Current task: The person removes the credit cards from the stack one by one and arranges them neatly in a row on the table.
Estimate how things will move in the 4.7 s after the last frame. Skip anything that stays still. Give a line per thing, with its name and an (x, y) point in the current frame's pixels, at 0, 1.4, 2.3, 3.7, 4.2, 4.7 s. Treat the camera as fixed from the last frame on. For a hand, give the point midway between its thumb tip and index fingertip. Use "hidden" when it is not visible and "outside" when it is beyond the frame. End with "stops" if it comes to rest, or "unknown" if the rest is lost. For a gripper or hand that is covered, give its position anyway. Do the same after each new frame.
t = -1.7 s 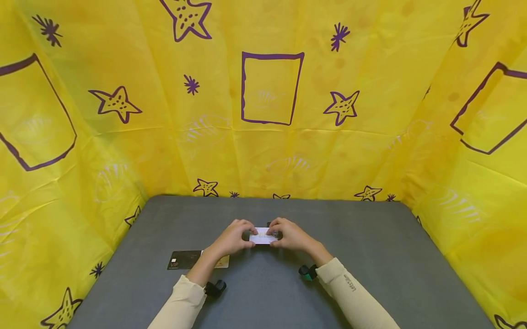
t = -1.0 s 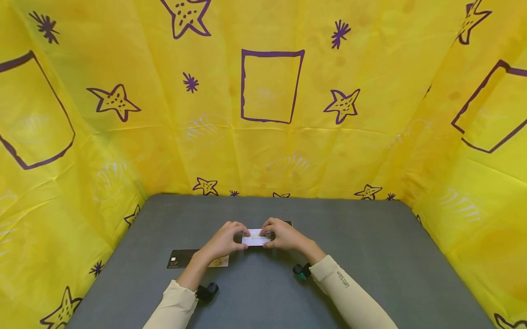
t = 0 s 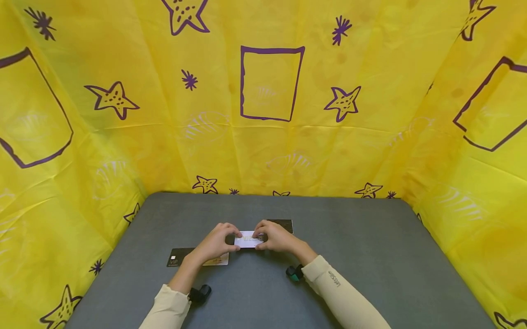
white patterned credit card: (249, 239) (241, 254) stops
left hand: (237, 245) (228, 260) (226, 261) (253, 233) (265, 228) (269, 229)
right hand: (251, 246) (245, 259) (245, 262) (270, 232) (278, 228) (279, 228)

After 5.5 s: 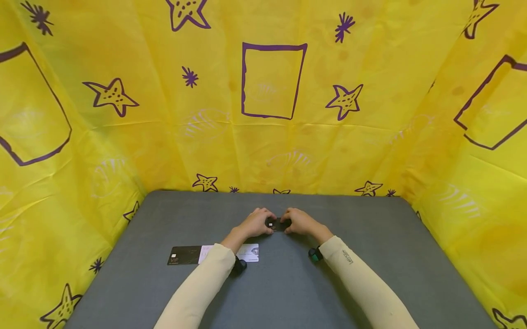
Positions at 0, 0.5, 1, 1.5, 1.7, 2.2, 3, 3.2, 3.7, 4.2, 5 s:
black credit card: (278, 224) (279, 224) (279, 223) (278, 223) (278, 223) (278, 222) (276, 223) (276, 225) (275, 228) (274, 232) (274, 238)
left hand: (272, 228) (272, 228) (272, 227) (270, 227) (269, 227) (269, 227) (268, 229) (267, 230) (266, 233) (266, 237) (265, 245)
right hand: (280, 229) (280, 229) (280, 229) (279, 229) (279, 229) (278, 229) (278, 230) (277, 230) (277, 234) (277, 237) (276, 245)

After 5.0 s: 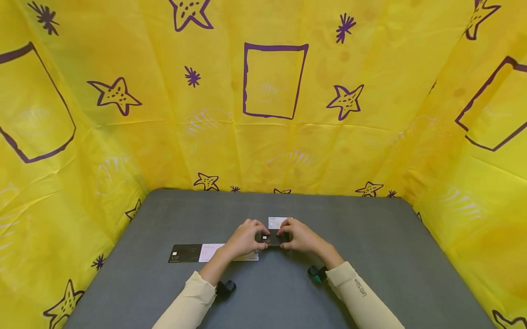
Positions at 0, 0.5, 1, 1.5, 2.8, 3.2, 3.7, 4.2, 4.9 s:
black credit card: (274, 238) (273, 242) (272, 247) stops
left hand: (265, 244) (264, 247) (262, 251) (262, 256) (261, 256) (262, 253) (263, 233) (271, 228) (273, 229)
right hand: (276, 244) (276, 248) (276, 253) (275, 256) (275, 258) (274, 253) (283, 232) stops

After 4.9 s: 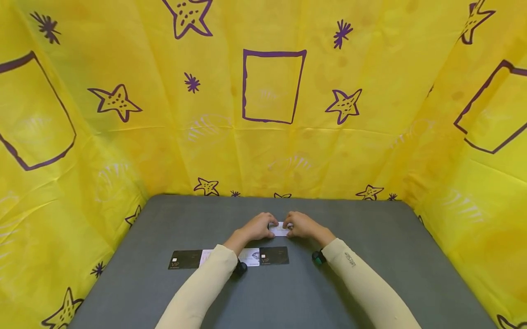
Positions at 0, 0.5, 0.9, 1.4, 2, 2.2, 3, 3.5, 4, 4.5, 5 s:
white patterned credit card: (280, 229) (280, 228) (279, 228) (279, 227) (280, 225) (280, 224) (282, 226) (284, 229) (288, 234) (294, 238) (300, 243)
left hand: (274, 233) (273, 232) (272, 231) (272, 231) (272, 229) (272, 229) (275, 232) (277, 235) (280, 240) (286, 244) (292, 249)
right hand: (283, 235) (283, 234) (282, 234) (283, 234) (284, 231) (284, 230) (287, 233) (289, 236) (293, 241) (299, 245) (306, 250)

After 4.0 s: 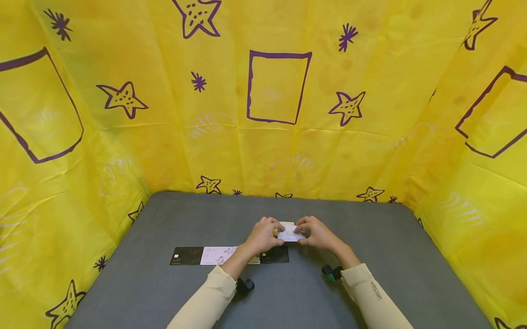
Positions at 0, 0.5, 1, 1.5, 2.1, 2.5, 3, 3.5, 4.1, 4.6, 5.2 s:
white patterned credit card: (290, 233) (296, 237) (302, 242) (305, 248) (304, 253) stops
left hand: (282, 239) (288, 242) (293, 248) (296, 253) (294, 258) (292, 259) (290, 260) (289, 260) (278, 235) (274, 231) (274, 232)
right hand: (294, 240) (300, 244) (306, 249) (309, 255) (308, 260) (307, 261) (306, 262) (304, 259) (301, 239) (289, 232) (282, 233)

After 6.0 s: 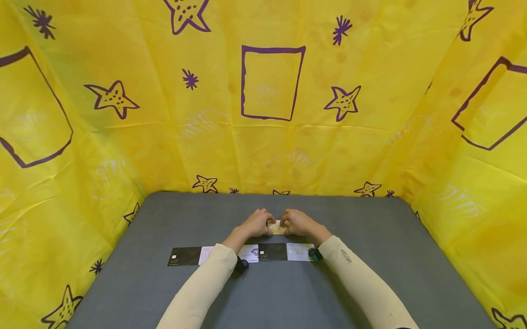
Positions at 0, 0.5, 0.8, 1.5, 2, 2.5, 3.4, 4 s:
gold credit card: (278, 227) (277, 227) (278, 227) (281, 225) (281, 223) (288, 225) (308, 235) (318, 241)
left hand: (271, 231) (271, 230) (271, 231) (273, 230) (274, 229) (281, 231) (301, 241) (310, 248)
right hand: (279, 233) (279, 233) (280, 233) (283, 232) (284, 231) (291, 232) (312, 242) (321, 249)

